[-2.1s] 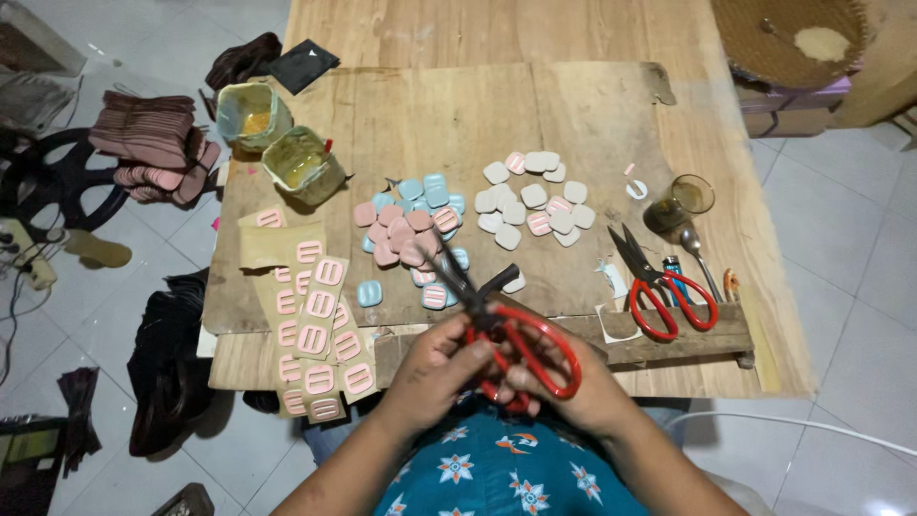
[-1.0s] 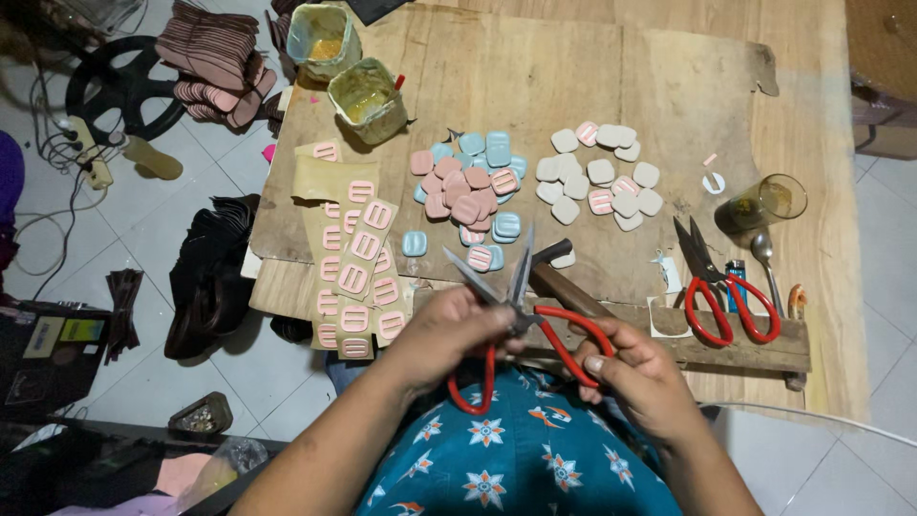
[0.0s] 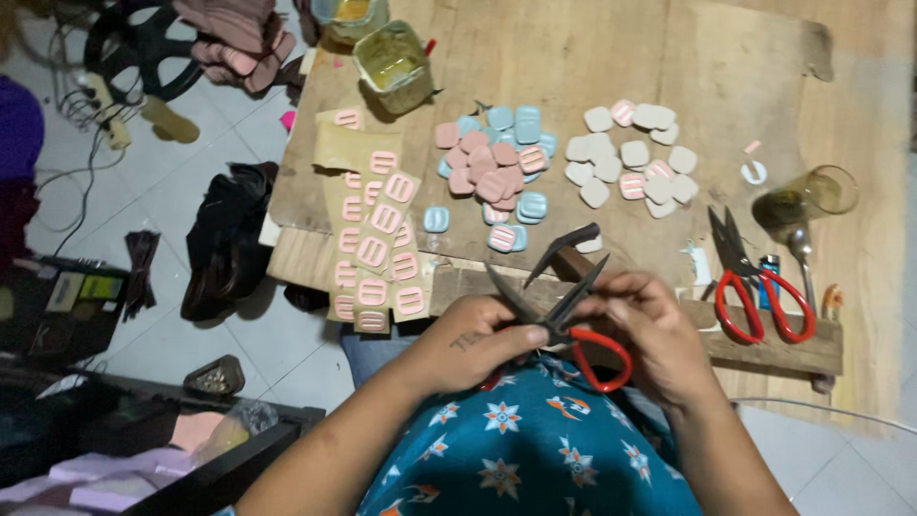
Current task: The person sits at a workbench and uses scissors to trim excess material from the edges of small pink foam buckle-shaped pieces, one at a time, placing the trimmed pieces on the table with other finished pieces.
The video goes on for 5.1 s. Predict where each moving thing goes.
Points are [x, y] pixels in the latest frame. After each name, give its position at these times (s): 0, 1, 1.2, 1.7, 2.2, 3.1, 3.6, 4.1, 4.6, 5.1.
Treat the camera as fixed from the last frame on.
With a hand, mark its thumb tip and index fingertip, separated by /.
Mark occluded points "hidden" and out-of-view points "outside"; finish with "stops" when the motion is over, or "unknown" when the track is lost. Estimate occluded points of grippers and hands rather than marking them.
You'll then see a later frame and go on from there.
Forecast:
red-handled scissors: [553, 333] [604, 349] [613, 347] [590, 350] [577, 360] [571, 360] [590, 348] [589, 334] [587, 335] [587, 347]
pink buckle on tan backing: [385, 218] [391, 223] [413, 250] [517, 236] [547, 266] [543, 278] [488, 257] [459, 236] [477, 263] [489, 282]
pink buckle on tan backing: [400, 188] [398, 193] [418, 211] [544, 187] [576, 223] [575, 236] [497, 227] [486, 203] [506, 221] [517, 234]
pink buckle on tan backing: [372, 251] hidden hidden [480, 274] [502, 305] [503, 315] [474, 283] [478, 284] hidden hidden
left hand: [539, 337]/[548, 340] [392, 245]/[371, 203] [415, 240]/[416, 198] [486, 278]/[513, 220] [510, 309]/[544, 248] [507, 322]/[543, 261] [486, 285]/[489, 241] [450, 234]/[451, 213] [467, 247]/[475, 225] [488, 269]/[498, 229]
right hand: [616, 301]/[607, 282] [680, 365]/[591, 368] [670, 361]/[591, 352] [598, 388]/[579, 355] [586, 418]/[569, 360] [575, 390]/[577, 385] [585, 388]/[580, 362] [591, 361]/[585, 346] [581, 372]/[583, 345] [590, 383]/[584, 348]

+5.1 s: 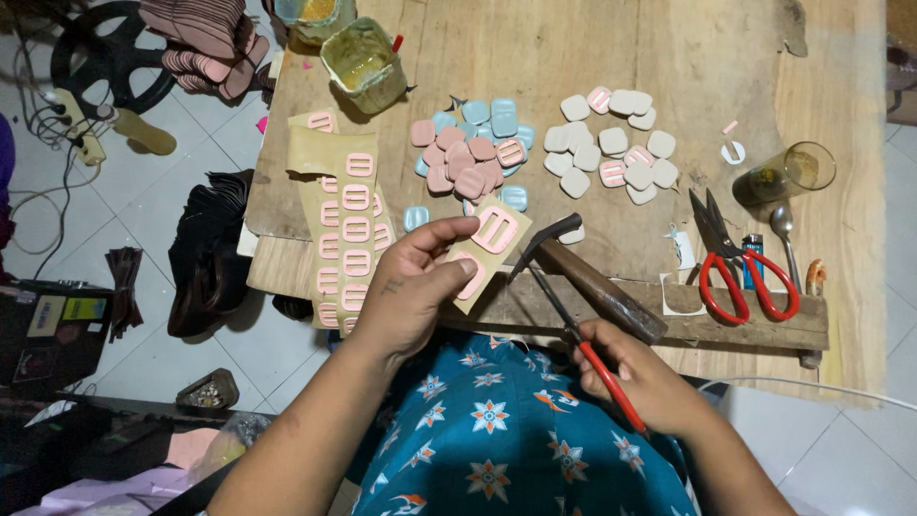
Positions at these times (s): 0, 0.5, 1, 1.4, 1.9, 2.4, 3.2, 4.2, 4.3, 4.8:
red-handled scissors: [577, 338] [579, 349] [570, 349] [569, 349] [570, 350] [563, 345] [534, 335] [545, 361] [564, 371] [576, 332]
pink buckle on tan backing: [470, 281] [488, 291] [495, 306] [493, 309] [493, 305] [491, 304] [466, 315] [457, 318] [452, 312] [490, 280]
pink buckle on tan backing: [496, 229] [524, 251] [536, 264] [532, 270] [527, 280] [520, 275] [483, 274] [476, 279] stops
left hand: [470, 266]/[479, 225] [494, 290]/[513, 239] [504, 306]/[522, 254] [500, 309]/[520, 256] [502, 308]/[511, 237] [501, 307]/[484, 213] [472, 314]/[445, 233] [459, 314]/[455, 265] [462, 312]/[454, 263] [492, 275]/[482, 246]
right hand: [582, 374]/[575, 339] [583, 387]/[572, 350] [574, 392]/[564, 357] [571, 388]/[572, 374] [577, 400]/[561, 354] [573, 396]/[561, 362] [539, 365]/[534, 356] [544, 387]/[580, 367] [574, 403]/[602, 381] [574, 361]/[557, 335]

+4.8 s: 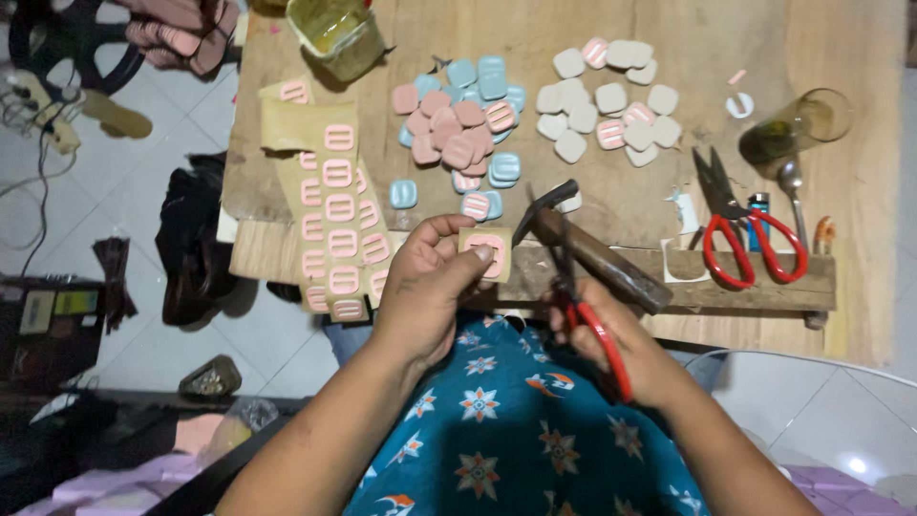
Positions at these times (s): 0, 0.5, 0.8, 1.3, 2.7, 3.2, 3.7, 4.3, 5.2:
red-handled scissors: [576, 304] [568, 306] [571, 307] [576, 317] [578, 323] [579, 310] [579, 308] [585, 324] [580, 323]
pink buckle on tan backing: [484, 255] [525, 257] [526, 259] [513, 261] [515, 256] [528, 260] [534, 271] [527, 270] [539, 285]
left hand: [485, 249]/[474, 219] [528, 257]/[512, 225] [531, 258]/[514, 220] [525, 260]/[520, 239] [522, 259]/[520, 237] [534, 263]/[540, 246] [537, 274]/[549, 258] [524, 272]/[541, 268] [544, 289]/[549, 288]
right hand: [574, 335]/[556, 308] [562, 332]/[542, 306] [569, 334]/[545, 312] [568, 352]/[563, 334] [572, 353]/[570, 342] [575, 337]/[561, 317] [576, 337]/[556, 315] [586, 353]/[572, 335] [573, 356]/[568, 326]

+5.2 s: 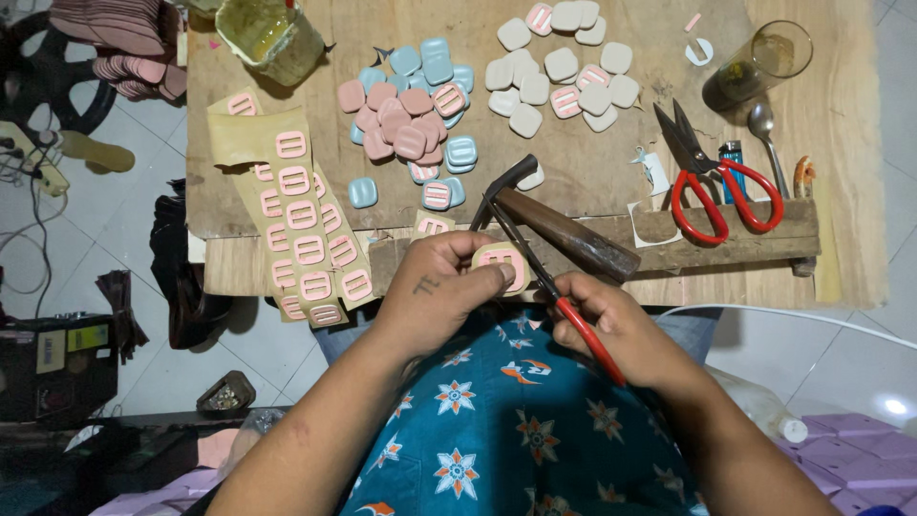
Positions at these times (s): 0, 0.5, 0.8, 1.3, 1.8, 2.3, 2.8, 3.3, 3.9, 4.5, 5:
red-handled scissors: [559, 300] [575, 305] [650, 184] [588, 131] [584, 123] [582, 141] [580, 143] [576, 130] [592, 121] [562, 216] [523, 224]
pink buckle on tan backing: [500, 268] [497, 280] [392, 214] [389, 214] [396, 214] [400, 216] [406, 215] [432, 185] stops
pink buckle on tan backing: [431, 226] [431, 226] [431, 226] [431, 226] [431, 226] [431, 226] [431, 226] [431, 226] [417, 257] [420, 274] [450, 310]
pink buckle on tan backing: hidden hidden [436, 227] [436, 227] [436, 227] [436, 227] [436, 227] [436, 227] [436, 227] [431, 237] [476, 260]
left hand: [508, 272]/[514, 270] [501, 283]/[511, 280] [399, 206]/[401, 208] [399, 205]/[391, 201] [403, 212]/[393, 190] [406, 224]/[390, 197] [411, 221]/[399, 205] [440, 175]/[428, 160] [446, 244]/[410, 207] [439, 254]/[430, 222] [466, 297]/[457, 241]
right hand: [554, 334]/[549, 304] [576, 339]/[576, 325] [633, 219]/[668, 211] [579, 152]/[605, 132] [573, 149]/[599, 130] [582, 172]/[604, 150] [573, 166]/[596, 153] [567, 159]/[591, 140] [577, 144]/[603, 118] [529, 259]/[542, 225] [502, 256]/[526, 225]

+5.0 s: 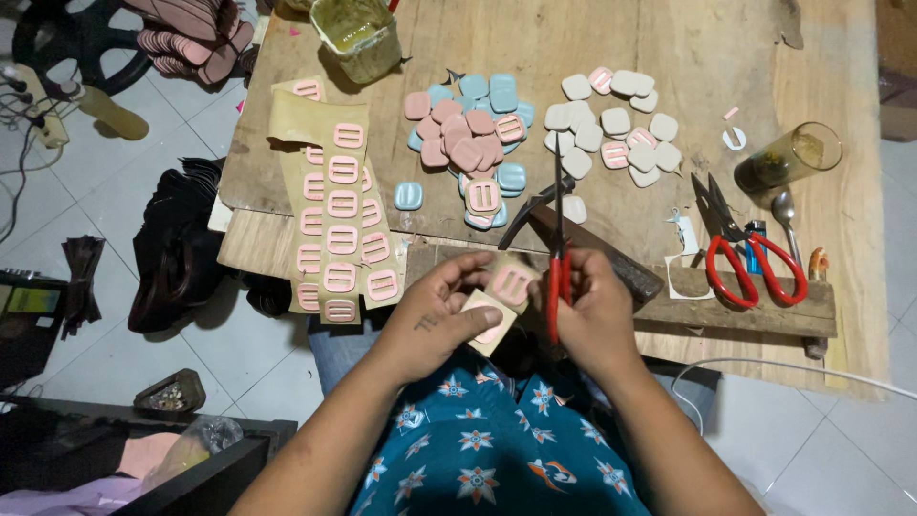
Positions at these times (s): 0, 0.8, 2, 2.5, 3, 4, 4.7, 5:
red-handled scissors: [557, 258] [540, 320] [548, 336] [543, 337] [548, 345] [549, 342] [547, 344] [549, 351]
pink buckle on tan backing: [487, 321] [500, 266] [497, 273] [506, 289] [504, 294] [508, 292] [502, 296] [492, 296]
pink buckle on tan backing: [512, 281] [544, 268] stops
left hand: [494, 316]/[491, 261] [499, 268]/[486, 229] [498, 274]/[491, 246] [512, 289]/[510, 262] [510, 298]/[503, 257] [512, 300]/[514, 287] [508, 301]/[512, 297] [499, 303]/[509, 304]
right hand: [532, 284]/[559, 260] [536, 342]/[513, 324] [546, 362]/[537, 356] [535, 359]/[521, 339] [543, 366]/[526, 352] [544, 367]/[527, 346] [543, 367]/[527, 351] [544, 380]/[533, 366]

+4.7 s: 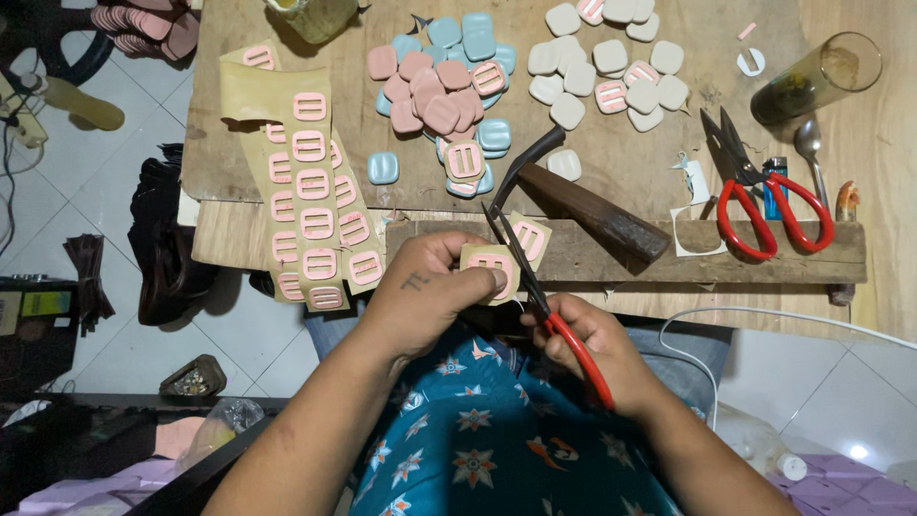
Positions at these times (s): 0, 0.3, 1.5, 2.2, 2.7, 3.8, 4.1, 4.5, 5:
red-handled scissors: [547, 314] [550, 320] [545, 315] [557, 323] [570, 318] [569, 289] [572, 298] [568, 297] [562, 294]
pink buckle on tan backing: [490, 272] [480, 273] [492, 275] [476, 266] [468, 164] stops
left hand: [498, 275]/[504, 270] [490, 278]/[501, 277] [506, 280]/[505, 269] [483, 278]/[500, 267] [487, 185]/[478, 163] [516, 284]/[501, 228] [522, 258]/[503, 219] [524, 239]/[534, 232] [533, 248]/[545, 256]
right hand: [543, 340]/[527, 322] [546, 351]/[536, 336] [541, 341]/[524, 321] [556, 358]/[552, 347] [589, 345]/[549, 341] [549, 322]/[552, 304] [552, 330]/[552, 312] [557, 320]/[537, 292] [552, 321]/[534, 292]

